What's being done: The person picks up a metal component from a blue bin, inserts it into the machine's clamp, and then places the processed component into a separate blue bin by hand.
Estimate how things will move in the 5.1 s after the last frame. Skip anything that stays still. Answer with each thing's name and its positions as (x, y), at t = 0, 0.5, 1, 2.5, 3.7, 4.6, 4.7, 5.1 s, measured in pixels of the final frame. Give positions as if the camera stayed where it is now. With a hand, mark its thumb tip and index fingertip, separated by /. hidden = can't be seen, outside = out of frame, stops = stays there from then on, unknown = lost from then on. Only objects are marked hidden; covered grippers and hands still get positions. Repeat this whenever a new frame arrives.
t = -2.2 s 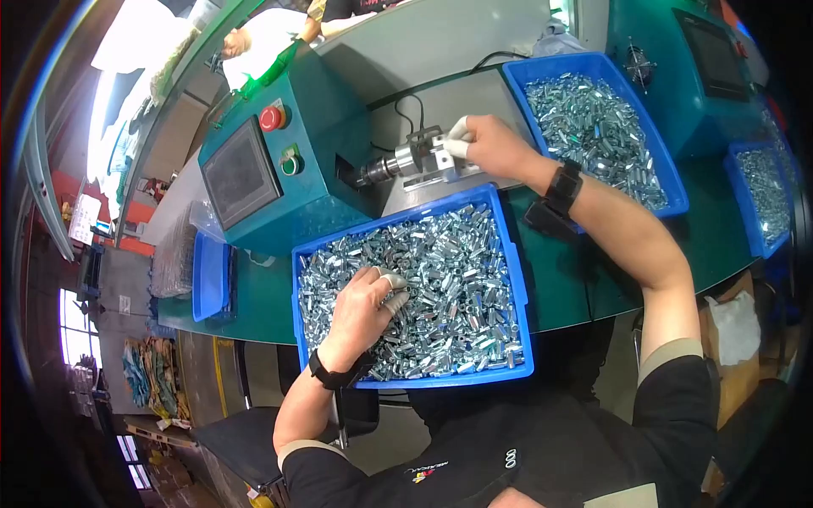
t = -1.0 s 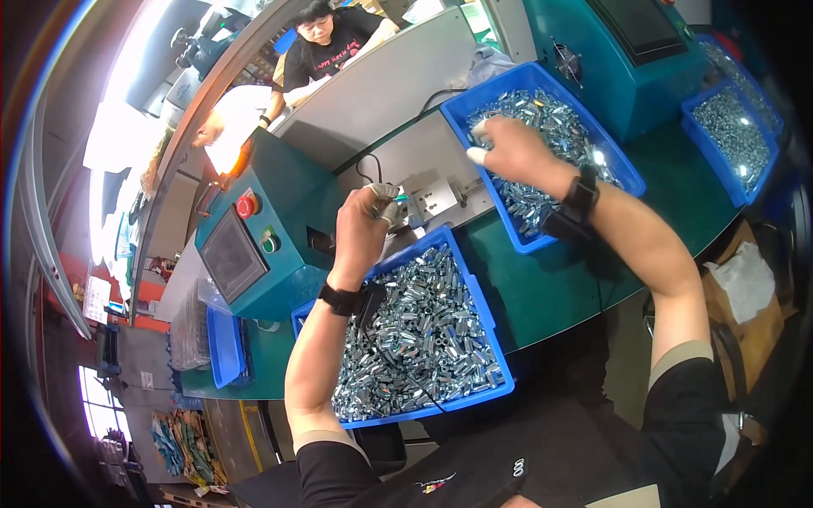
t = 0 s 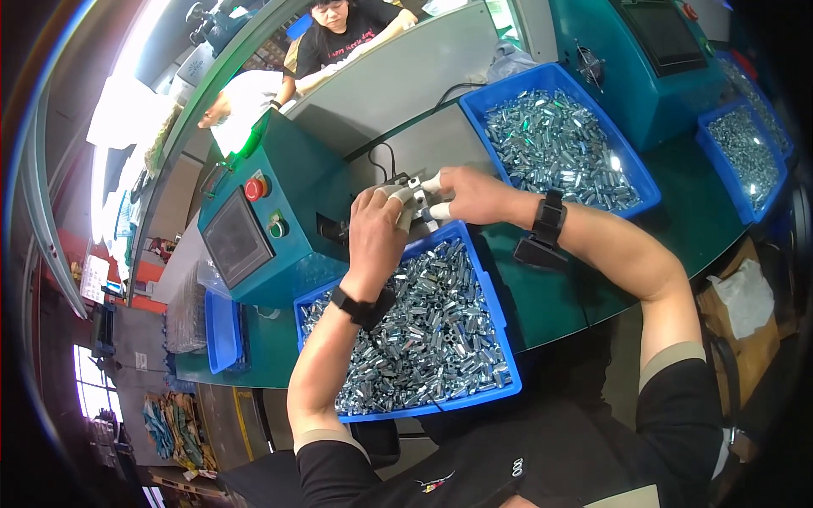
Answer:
sliding metal clamp block: (420, 199) (400, 207) (401, 208) (412, 197) (423, 200) stops
left hand: (402, 215)/(407, 196) (381, 338)/(378, 316) (411, 382)/(401, 369) (425, 375)/(417, 367) (397, 368)/(376, 335) (424, 302)/(418, 296) (423, 296)/(418, 292) (431, 293)/(424, 286)
right hand: (431, 215)/(426, 199) (425, 225)/(410, 210) (427, 220)/(405, 202) (423, 179)/(422, 153) (411, 345)/(406, 342) (432, 296)/(418, 291) (431, 292)/(418, 288) (440, 289)/(428, 284)

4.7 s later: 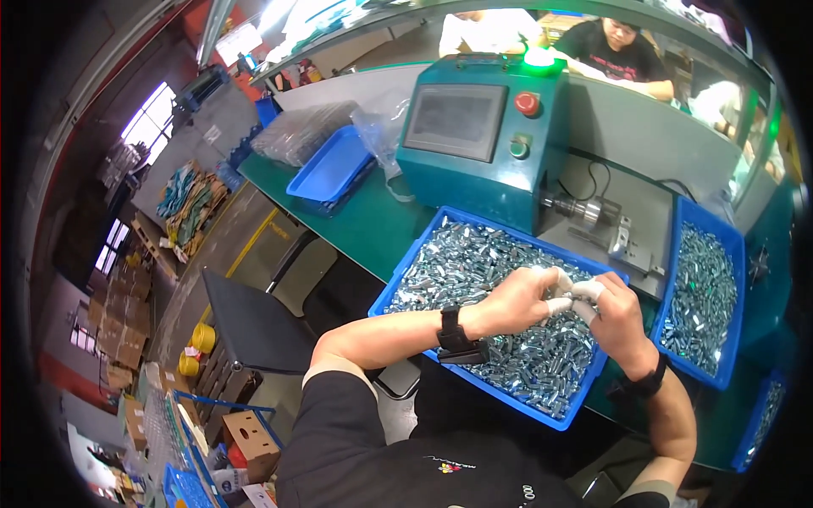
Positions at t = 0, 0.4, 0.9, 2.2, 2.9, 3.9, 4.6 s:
sliding metal clamp block: (621, 239) (621, 239) (621, 239) (621, 239) (613, 232) (596, 225) hidden
left hand: (569, 302)/(564, 296) (577, 305)/(574, 296) (574, 293)/(576, 284) (600, 222)/(607, 220) (548, 268)/(574, 254) (540, 294)/(556, 283) (533, 299)/(544, 290)
right hand: (576, 305)/(576, 294) (584, 309)/(587, 298) (587, 298)/(586, 286) (642, 237)/(641, 235) (617, 251)/(612, 229) (604, 239)/(598, 224) (612, 220)/(621, 217)

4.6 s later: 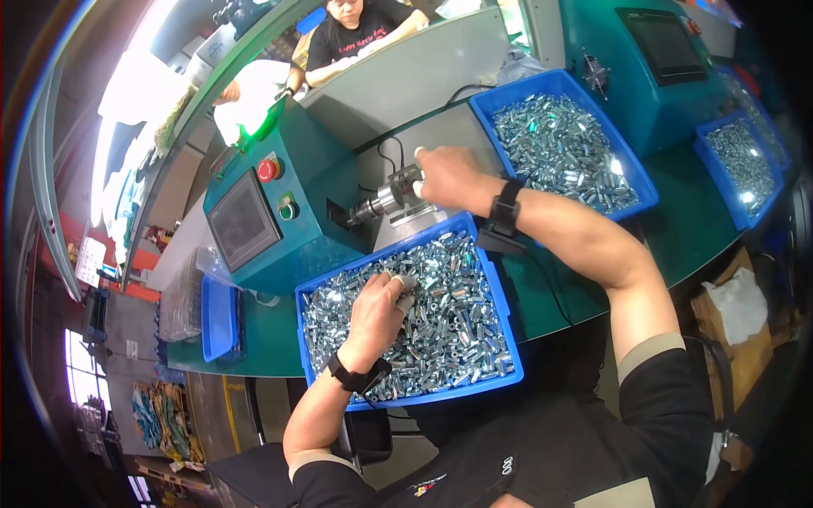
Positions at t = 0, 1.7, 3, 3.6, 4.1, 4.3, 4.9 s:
sliding metal clamp block: hidden (434, 196) (413, 195) (406, 201) (404, 199) (405, 198) (425, 192)
left hand: (409, 300)/(410, 287) (414, 187)/(417, 186) (405, 295)/(409, 279) (408, 306)/(412, 285) (420, 312)/(423, 292) (420, 310)/(422, 295) (408, 312)/(408, 300)
right hand: (420, 180)/(427, 169) (459, 175)/(455, 162) (427, 198)/(414, 192) (421, 204)/(408, 198) (422, 205)/(410, 194) (422, 201)/(417, 193) (408, 185)/(410, 176)

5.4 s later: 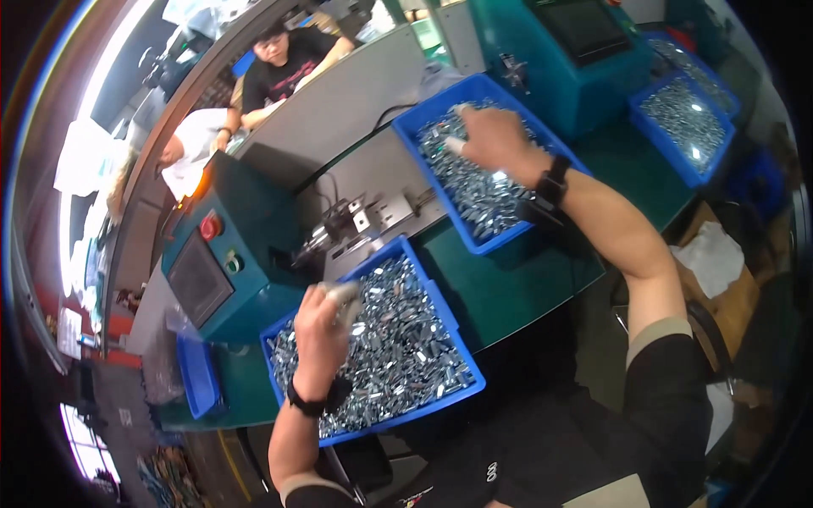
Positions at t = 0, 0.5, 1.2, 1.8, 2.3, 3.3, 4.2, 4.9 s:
sliding metal clamp block: (362, 220) (362, 220) (350, 228) (335, 238) (336, 237) hidden (368, 229) (357, 228)
left hand: (354, 306)/(352, 293) (346, 221)/(345, 211) (330, 303)/(332, 282) (344, 347)/(340, 331) (359, 356)/(354, 337) (360, 353)/(366, 336) (342, 225)/(347, 217) (345, 259)/(348, 240)
right hand: (445, 144)/(454, 123) (371, 198)/(372, 181) (373, 238)/(362, 225) (358, 235)/(346, 233) (359, 235)/(347, 230) (347, 214)/(349, 194) (413, 207)/(412, 184) (368, 243)/(363, 228)

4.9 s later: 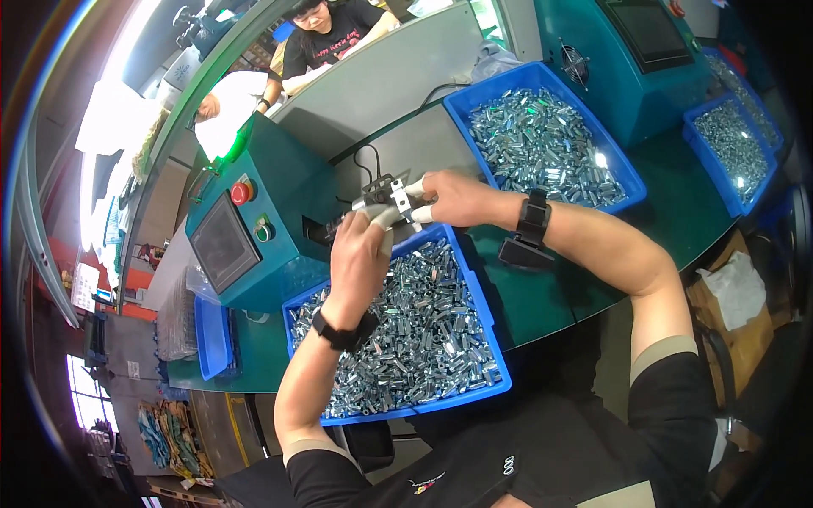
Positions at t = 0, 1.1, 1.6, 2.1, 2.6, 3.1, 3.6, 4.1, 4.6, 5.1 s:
sliding metal clamp block: (403, 201) (385, 208) (389, 202) (398, 202) (407, 201) (407, 201) (407, 201) (407, 201) (412, 202) (392, 204)
left hand: (387, 233)/(394, 213) (390, 333)/(390, 315) (400, 325)/(400, 306) (383, 369)/(381, 352) (389, 325)/(388, 308) (404, 305)/(402, 293) (389, 210)/(386, 201) (390, 199)/(390, 187) (386, 206)/(394, 194) (375, 287)/(378, 264)
right hand: (413, 219)/(408, 202) (405, 216)/(389, 205) (398, 202)/(397, 199) (388, 198)/(395, 177) (507, 151)/(511, 129) (459, 169)/(454, 144) (438, 164)/(435, 154) (432, 169)/(431, 165) (421, 200)/(426, 192) (410, 213)/(411, 204)

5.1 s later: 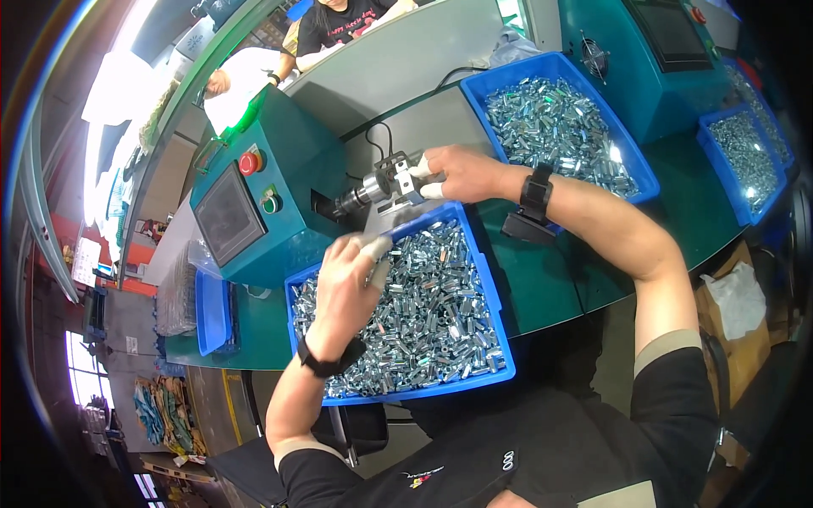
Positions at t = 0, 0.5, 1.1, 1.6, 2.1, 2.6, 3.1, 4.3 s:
left hand: (383, 265)/(388, 241) (407, 357)/(402, 344) (426, 369)/(423, 361) (430, 369)/(427, 361) (412, 348)/(410, 334) (427, 280)/(424, 268) (419, 292)/(425, 275) (405, 296)/(403, 288)
right hand: (422, 192)/(423, 184) (417, 191)/(405, 181) (422, 202)/(402, 185) (423, 204)/(400, 187) (414, 167)/(419, 164) (404, 175)/(410, 159) (406, 171)/(410, 158) (560, 122)/(567, 108)

